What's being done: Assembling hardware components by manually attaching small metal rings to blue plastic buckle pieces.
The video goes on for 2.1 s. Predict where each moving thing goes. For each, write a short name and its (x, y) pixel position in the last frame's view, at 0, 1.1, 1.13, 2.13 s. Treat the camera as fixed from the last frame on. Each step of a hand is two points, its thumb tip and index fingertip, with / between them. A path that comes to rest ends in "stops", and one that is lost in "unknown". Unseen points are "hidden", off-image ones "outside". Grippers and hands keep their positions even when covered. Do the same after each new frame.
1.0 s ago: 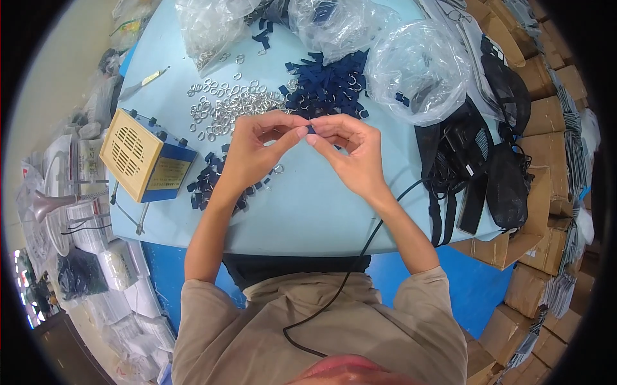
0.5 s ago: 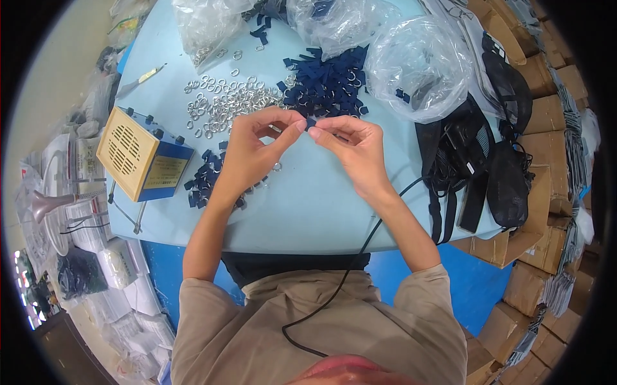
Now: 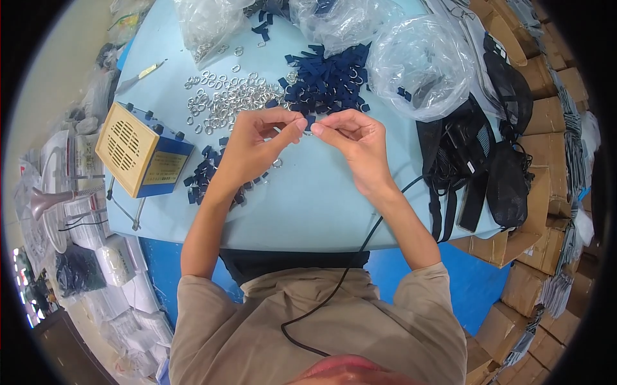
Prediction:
small silver metal ring: hidden (263, 115) (263, 115) (317, 114)
left hand: (305, 126)/(305, 127) (278, 119)/(275, 112) (278, 119)/(275, 114) (308, 129)/(305, 124)
right hand: (317, 129)/(321, 123) (310, 142)/(310, 133) (310, 142)/(310, 133) (320, 133)/(319, 124)

